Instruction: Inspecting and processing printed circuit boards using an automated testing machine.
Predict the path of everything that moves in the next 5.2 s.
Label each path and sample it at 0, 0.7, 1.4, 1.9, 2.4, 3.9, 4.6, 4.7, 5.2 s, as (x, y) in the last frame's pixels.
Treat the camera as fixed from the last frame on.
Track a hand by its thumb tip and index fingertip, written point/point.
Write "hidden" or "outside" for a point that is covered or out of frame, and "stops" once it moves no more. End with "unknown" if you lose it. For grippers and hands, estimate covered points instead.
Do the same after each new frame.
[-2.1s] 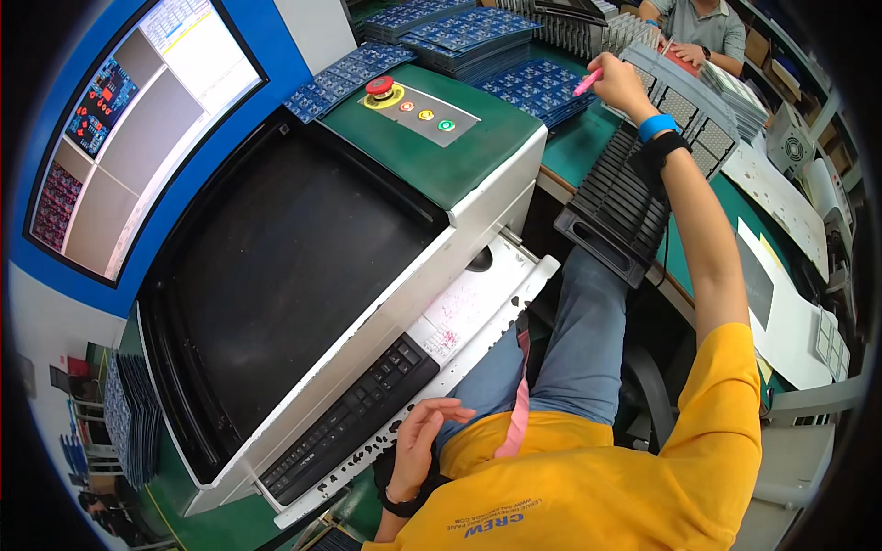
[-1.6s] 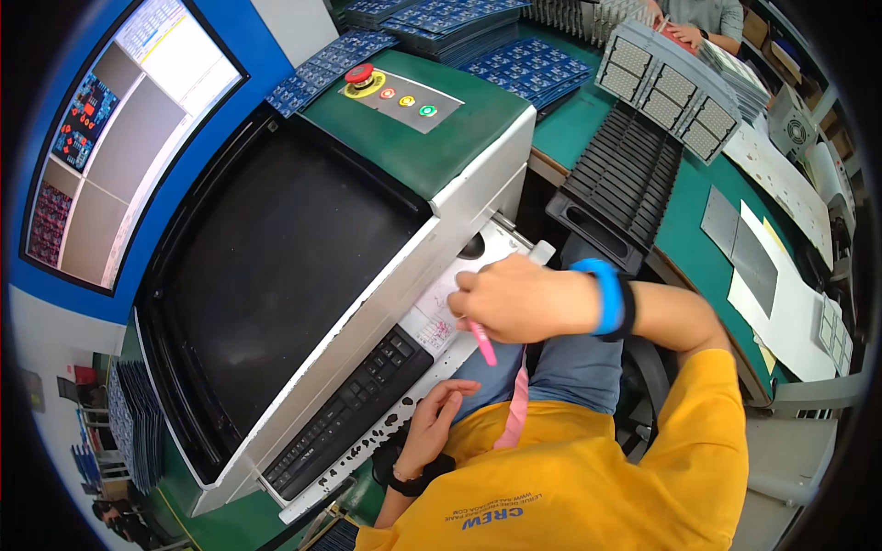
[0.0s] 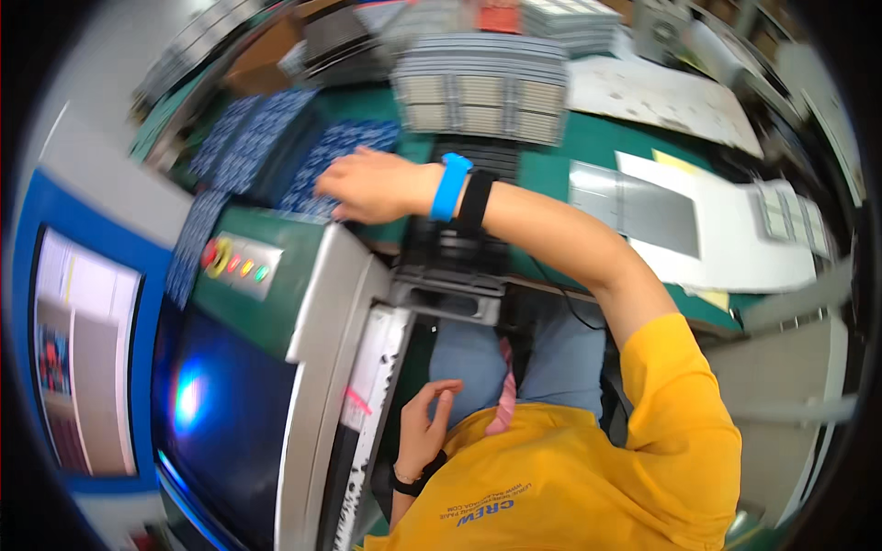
LED circuit panel with metal back: (791, 218) (792, 221) (643, 217) (631, 220) (631, 220) (631, 220) (637, 216) (635, 218) (624, 239)
left hand: (448, 393)/(456, 385) (482, 369)/(493, 350) (436, 292)/(445, 278) (215, 396)/(213, 373) outside (417, 438)/(426, 429) (578, 331)/(589, 326) (575, 321)/(588, 315) (571, 288)/(559, 242)
right hand: (343, 217)/(327, 195) (766, 224)/(763, 227) (714, 199)/(706, 193) (708, 230)/(691, 205) (715, 269)/(695, 238) (579, 389)/(550, 359) (652, 264)/(643, 184) (655, 264)/(640, 187) (657, 280)/(628, 207)

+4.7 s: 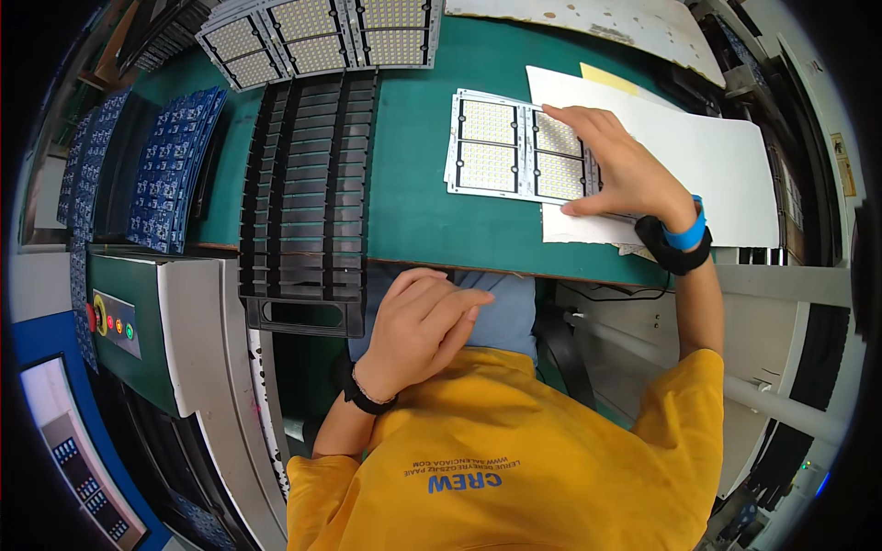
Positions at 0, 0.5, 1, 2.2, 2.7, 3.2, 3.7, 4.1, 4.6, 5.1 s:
LED circuit panel with metal back: (546, 153) (531, 185) (544, 186) (559, 207) (558, 207) (549, 202) (545, 197) (543, 199) (540, 197) (538, 193)
left hand: (469, 306)/(485, 300) (459, 260)/(431, 207) (456, 259)/(432, 213) (479, 305)/(450, 280) (482, 300)/(452, 277) (482, 287)/(452, 272) (484, 282)/(457, 265) unknown
right hand: (577, 208)/(553, 109) (580, 235)/(534, 141) (633, 221)/(638, 171) (673, 218)/(660, 225) (666, 222)/(657, 223) (660, 219)/(651, 220) (656, 216)/(649, 218) stops

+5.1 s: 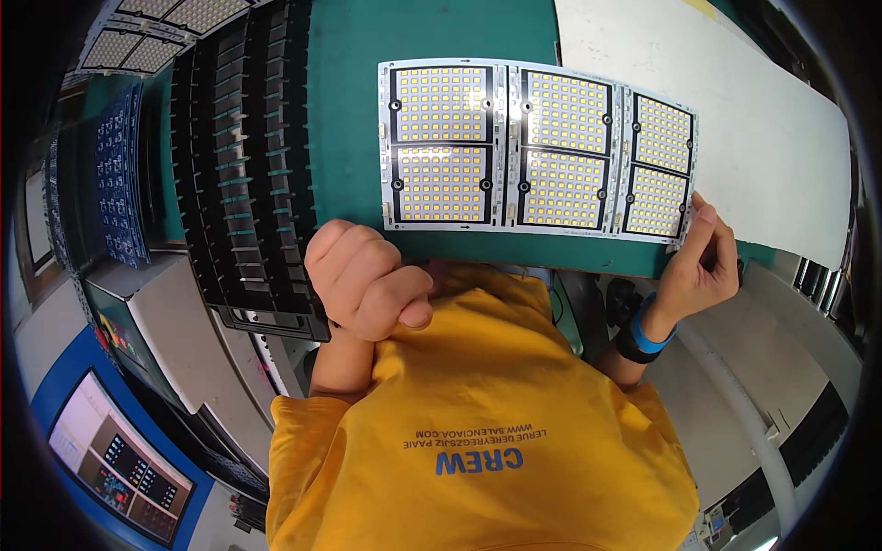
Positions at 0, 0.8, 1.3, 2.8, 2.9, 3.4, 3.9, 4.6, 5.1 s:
LED circuit panel with metal back: (557, 150) (556, 152) (554, 155) (572, 262) (564, 304) (122, 47) (203, 15) (163, 28) (163, 28)
left hand: (443, 310)/(418, 268) (438, 304)/(413, 269) (421, 290)/(404, 273) (353, 252)/(292, 222) (322, 301)/(245, 298) unknown
right hand: (709, 204)/(702, 196) (706, 205)/(699, 197) (733, 239)/(716, 210) (709, 305)/(740, 303) (734, 317)/(770, 307) outside outside outside unknown

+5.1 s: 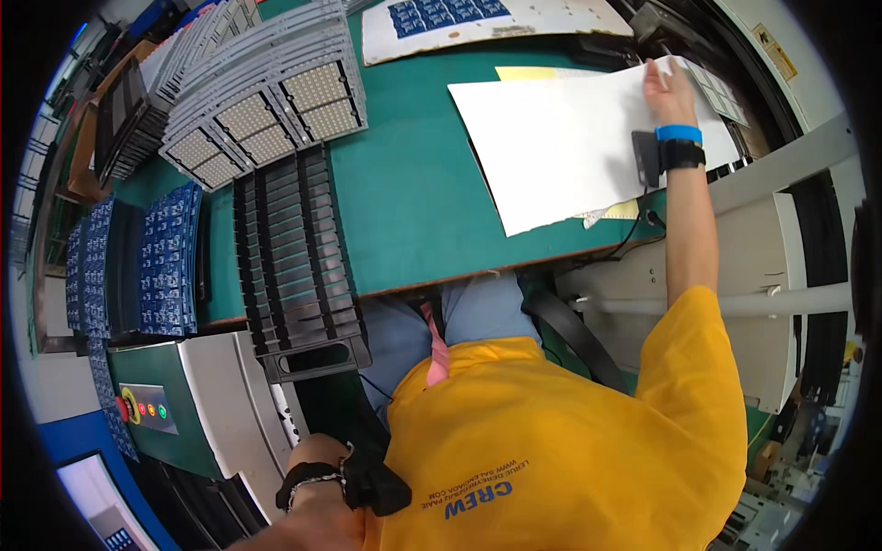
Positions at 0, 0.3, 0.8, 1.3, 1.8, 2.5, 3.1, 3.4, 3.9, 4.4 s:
LED circuit panel with metal back: (717, 91) (737, 104) (554, 105) (500, 194) stops
right hand: (676, 64)/(667, 62) (721, 92)/(717, 84) (676, 130)/(666, 118) (593, 144)/(588, 126) (601, 200)/(602, 182) (644, 191)/(632, 203) (657, 194)/(641, 218) stops

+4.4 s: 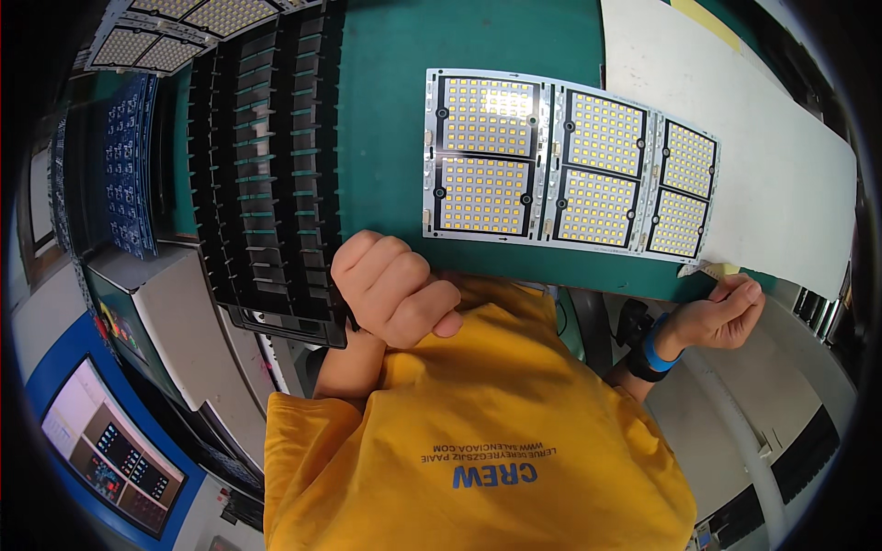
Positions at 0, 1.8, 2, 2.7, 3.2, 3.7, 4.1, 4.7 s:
LED circuit panel with metal back: (593, 169) (593, 169) (593, 169) (593, 169) (593, 169) (587, 171) (614, 167) (611, 176)
large white paper sheet: (744, 135) (744, 135) (744, 135) (744, 135) (744, 135) (744, 135) (744, 135) (767, 165)
left hand: (473, 315)/(446, 281) (462, 287)/(434, 270) (457, 287)/(434, 269) (458, 288)/(431, 268) (465, 283)/(438, 266) (459, 272)/(435, 256) (420, 332)/(409, 285) (441, 300)/(419, 275)
right hand: (759, 285)/(727, 288) (746, 306)/(720, 304) (748, 306)/(718, 306) unknown

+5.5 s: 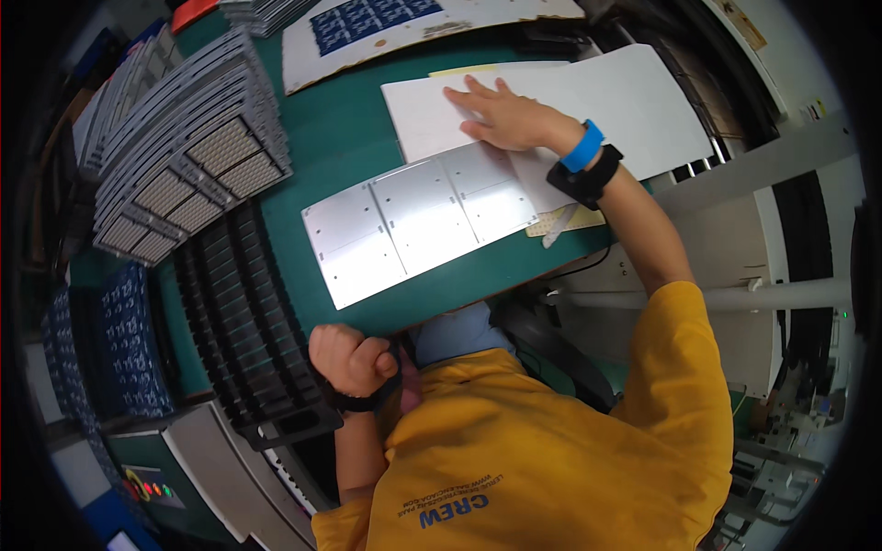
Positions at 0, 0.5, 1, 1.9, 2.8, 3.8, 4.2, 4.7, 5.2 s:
LED circuit panel with metal back: (423, 216) (416, 218) (405, 234) (250, 308) (181, 217) (195, 195) stops
left hand: (390, 343)/(375, 343) (391, 330)/(380, 333) (411, 343)/(400, 341) (226, 418)/(136, 353) (94, 262)/(100, 264) (126, 316)/(114, 281) (289, 417)/(281, 388) (284, 361)/(292, 360) (297, 354)/(303, 352)
right hand: (463, 124)/(449, 94) (500, 246)/(440, 160) (501, 237)/(441, 157) (503, 225)/(510, 95) (275, 189)/(262, 106) (487, 230)/(476, 209) (493, 223)/(498, 228) (487, 228)/(494, 235) (505, 228)/(502, 208)

